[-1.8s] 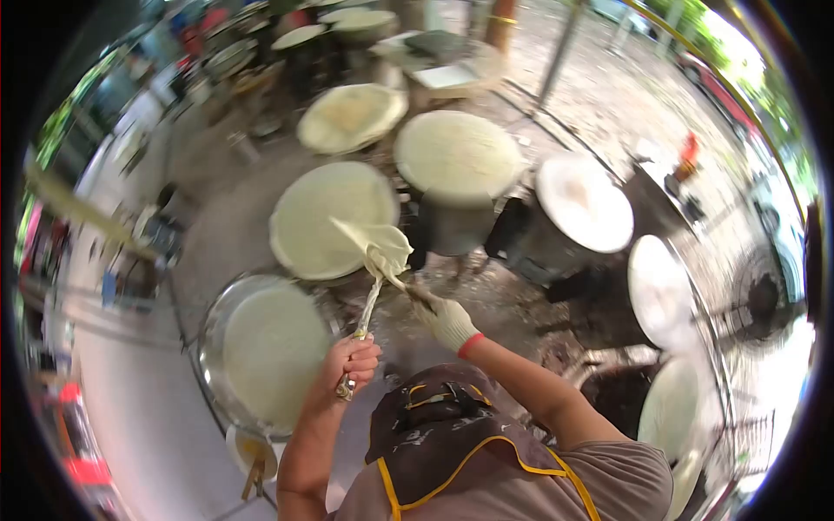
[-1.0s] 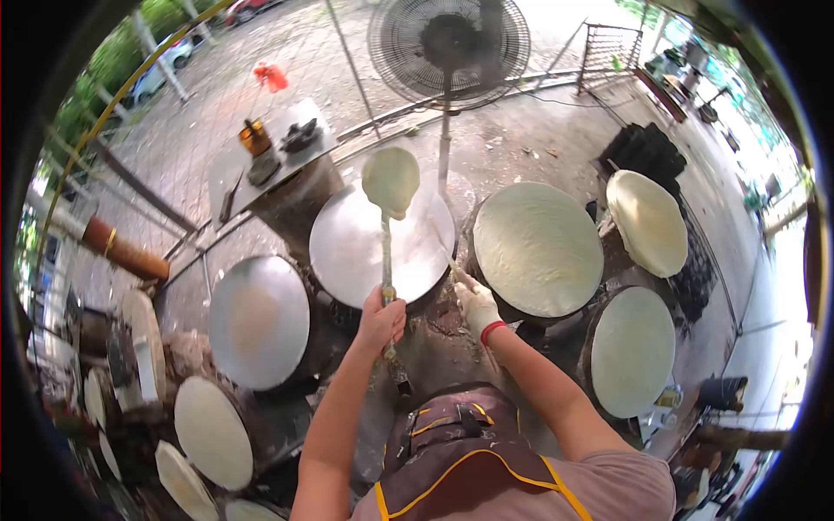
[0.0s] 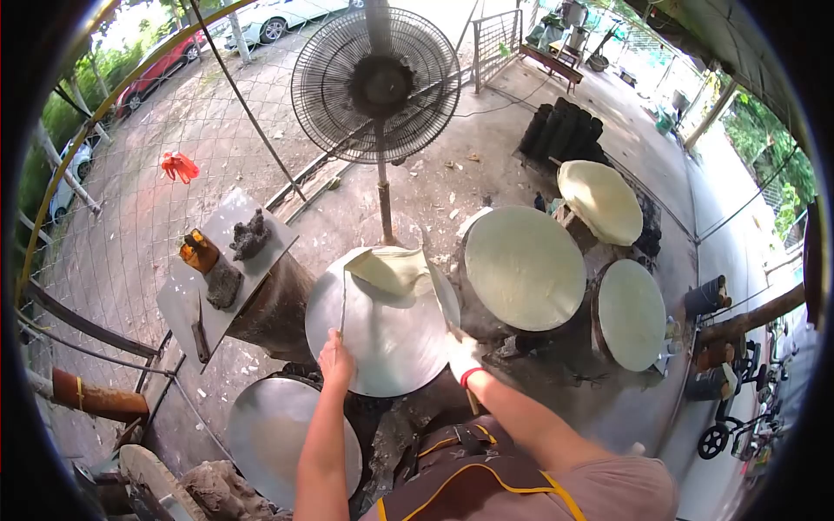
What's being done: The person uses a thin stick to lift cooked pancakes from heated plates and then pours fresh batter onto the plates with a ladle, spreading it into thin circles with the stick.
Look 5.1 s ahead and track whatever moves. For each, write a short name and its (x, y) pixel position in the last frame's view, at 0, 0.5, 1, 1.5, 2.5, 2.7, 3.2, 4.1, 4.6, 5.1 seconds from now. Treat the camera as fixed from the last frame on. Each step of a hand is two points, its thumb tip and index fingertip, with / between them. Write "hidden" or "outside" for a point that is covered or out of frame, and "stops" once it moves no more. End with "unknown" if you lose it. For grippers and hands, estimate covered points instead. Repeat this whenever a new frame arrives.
long-handled metal ladle: (344, 300) (321, 315) (315, 359) (302, 365) (383, 405) (398, 419) (409, 417) outside outside (406, 520)
thin wooden spreading stick: (450, 326) (391, 314) (415, 306) (382, 331) (415, 265) (393, 343) (441, 314) (391, 437) (428, 413) (471, 374)
left hand: (340, 346)/(337, 338) (314, 376)/(307, 359) (310, 416)/(303, 395) (337, 420)/(337, 424) (426, 444)/(415, 446) (448, 461)/(436, 461) (454, 457)/(444, 458) outside outside outside
right hand: (435, 335)/(434, 326) (406, 328)/(403, 323) (415, 322)/(411, 315) (402, 330)/(395, 324) (424, 283)/(419, 287) (422, 327)/(419, 330) (449, 317)/(443, 319) (390, 441)/(394, 437) (426, 418)/(429, 418) (473, 387)/(473, 390)

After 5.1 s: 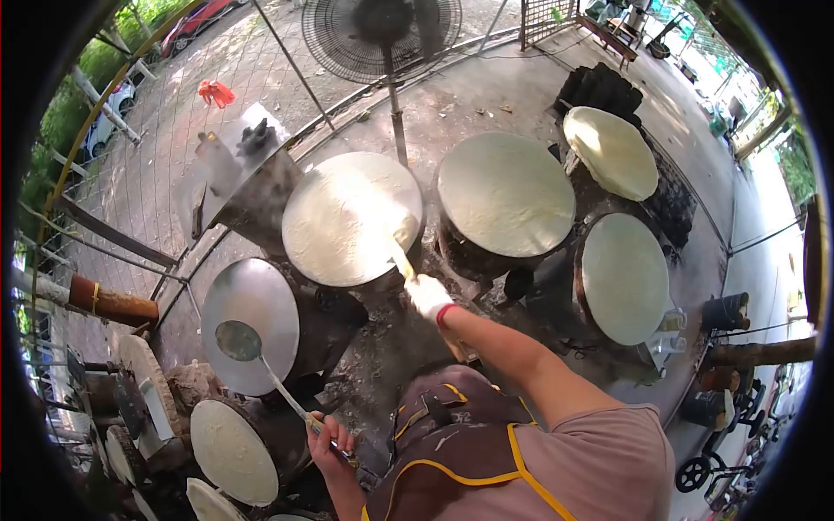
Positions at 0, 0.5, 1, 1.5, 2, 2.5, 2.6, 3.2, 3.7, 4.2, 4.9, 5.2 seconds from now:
long-handled metal ladle: (281, 388) (336, 339) (323, 328) (320, 307) (353, 301) (338, 293) (336, 282) (329, 281) (282, 336) (244, 313) (208, 332) (202, 342)
thin wooden spreading stick: (412, 276) (419, 288) (401, 247) (410, 238) (401, 208) (401, 227) (411, 236) (390, 247) (408, 278) (291, 298) (245, 308) (238, 314)
left hand: (321, 426)/(318, 414) (376, 386)/(370, 375) (344, 376)/(346, 371) (323, 357)/(326, 350) (364, 351)/(368, 344) (362, 325)/(361, 328) (362, 312)/(360, 315) (347, 321)/(352, 319) (304, 366)/(307, 369) (262, 338)/(256, 336) (224, 363)/(214, 356) (219, 383)/(206, 369)
right hand: (409, 288)/(414, 295) (441, 295)/(443, 295) (416, 257)/(412, 247) (410, 248)/(409, 239) (411, 215)/(408, 214) (415, 230)/(412, 233) (434, 245)/(428, 244) (417, 256)/(411, 253) (430, 295)/(421, 288) (306, 315)/(305, 303) (256, 318)/(262, 314) (247, 321)/(250, 319)

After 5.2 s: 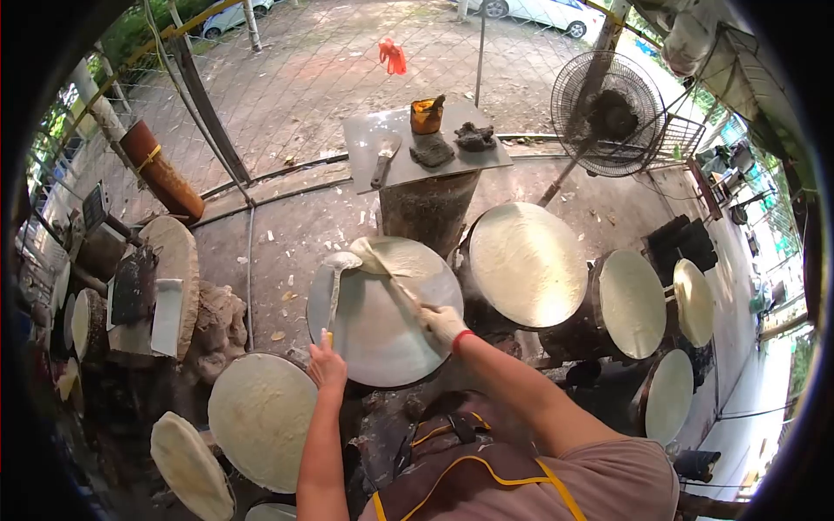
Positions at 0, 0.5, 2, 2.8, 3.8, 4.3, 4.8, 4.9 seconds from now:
long-handled metal ladle: (334, 300) (325, 330) (328, 457) (379, 468) outside outside (403, 515) (419, 502)
thin wooden spreading stick: (410, 297) (394, 299) (422, 327) (421, 322) (402, 420) (398, 409) (462, 368) (471, 374)
left hand: (330, 354)/(321, 331) (316, 391)/(310, 365) (379, 467)/(366, 461) (423, 477)/(412, 471) outside outside outside outside/(454, 514)
right hand: (425, 312)/(420, 308) (408, 317)/(407, 312) (446, 309)/(446, 315) (444, 303)/(440, 309) (400, 436)/(402, 427) (411, 424)/(412, 418) (467, 388)/(464, 382) (478, 389)/(475, 384)

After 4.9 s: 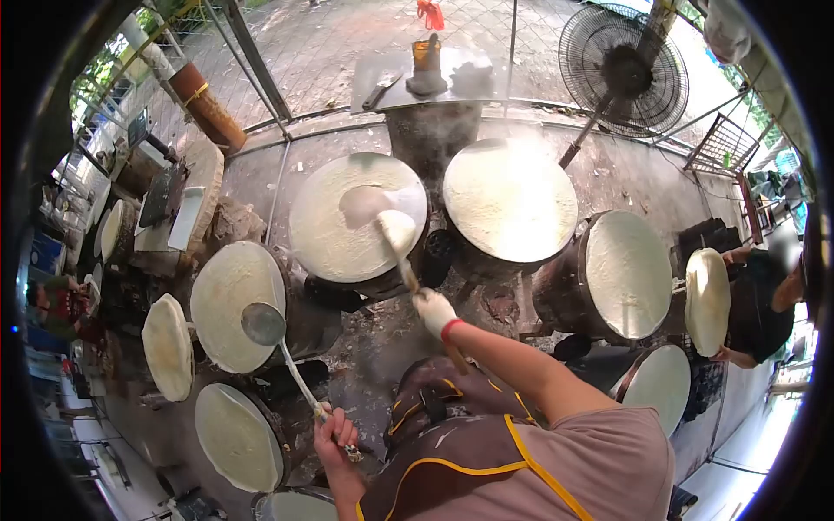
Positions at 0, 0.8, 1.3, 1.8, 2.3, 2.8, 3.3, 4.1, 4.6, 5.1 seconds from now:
long-handled metal ladle: (296, 375) (317, 344) (304, 340) (333, 321) (354, 325) (347, 279) (327, 296) outside outside (217, 468)
thin wooden spreading stick: (413, 284) (413, 217) (418, 239) (408, 195) (397, 223) (430, 231) (390, 269) (210, 390) (217, 386) (244, 259)
large thin round pancake: (238, 436) (238, 436) (238, 436) (238, 436) (238, 436) (238, 436) (238, 436) (236, 441) (225, 437) (228, 314)
left hand: (326, 418)/(328, 408) (343, 391)/(344, 383) (320, 379)/(322, 371) (346, 357)/(351, 350) (366, 353)/(369, 352) (378, 302)/(372, 307) (346, 331)/(348, 326) outside outside (230, 481)/(231, 477)
right hand: (415, 300)/(418, 298) (412, 222)/(415, 218) (417, 243)/(418, 238) (419, 203)/(419, 202) (414, 224)/(411, 224) (439, 258)/(434, 256) (412, 275)/(409, 267) (227, 402)/(234, 393) (223, 400)/(227, 397) (245, 276)/(254, 276)

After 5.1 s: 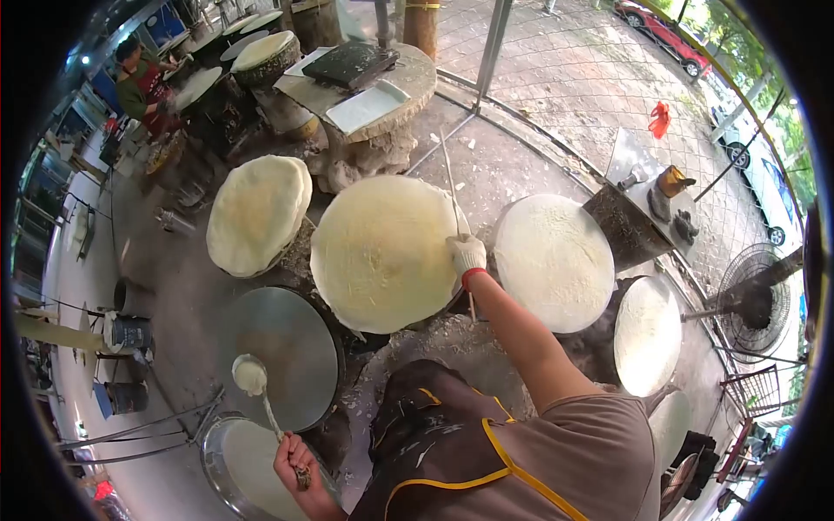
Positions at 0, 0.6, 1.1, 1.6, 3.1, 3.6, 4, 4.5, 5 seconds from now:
long-handled metal ladle: (272, 417) (258, 427) (237, 451) (232, 454) (270, 489) outside (251, 515) (357, 393) (421, 242)
thin wooden spreading stick: (457, 221) (458, 222) (276, 115) (217, 232) (273, 465) (174, 515) (262, 471) (420, 384) (464, 279)
large thin round pancake: (388, 253) (381, 249) (330, 196) (230, 184) (257, 213) stops
large thin round pancake: (389, 248) (387, 248) (344, 192) (236, 182) (257, 213) stops
left hand: (282, 441)/(288, 437) (269, 444)/(273, 440) (249, 463)/(252, 463) (246, 464)/(248, 462) (294, 500)/(295, 503) outside outside (372, 431)/(366, 437) (418, 280)/(411, 277)
right hand: (448, 239)/(451, 245) (443, 227)/(447, 232) (286, 136)/(296, 127) (232, 217)/(232, 216) (278, 469)/(288, 466) (179, 519)/(181, 515) (274, 477)/(262, 464) (467, 398)/(452, 382) (469, 301)/(475, 289)

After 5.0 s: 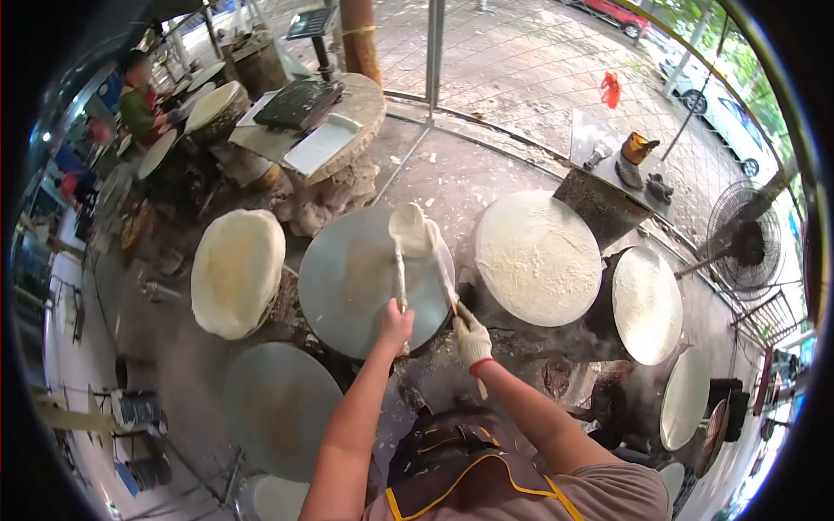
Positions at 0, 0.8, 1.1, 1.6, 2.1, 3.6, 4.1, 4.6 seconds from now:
long-handled metal ladle: (401, 271) (331, 259) (314, 268) (301, 314) (297, 332) (379, 375) (334, 405) (236, 476)
thin wooden spreading stick: (452, 297) (411, 286) (405, 283) (368, 276) (401, 256) (415, 280) (434, 336) (357, 392)
left hand: (406, 309)/(399, 307) (325, 304)/(319, 299) (313, 313)/(304, 306) (288, 371)/(281, 351) (309, 390)/(307, 394) (415, 430)/(405, 432) (371, 449)/(363, 453) (283, 509)/(288, 509)
right hand: (462, 317)/(465, 304) (414, 298)/(416, 292) (403, 292)/(406, 288) (388, 287)/(386, 287) (401, 271)/(398, 271) (428, 276)/(423, 279) (443, 354)/(435, 350) (358, 401)/(364, 391)

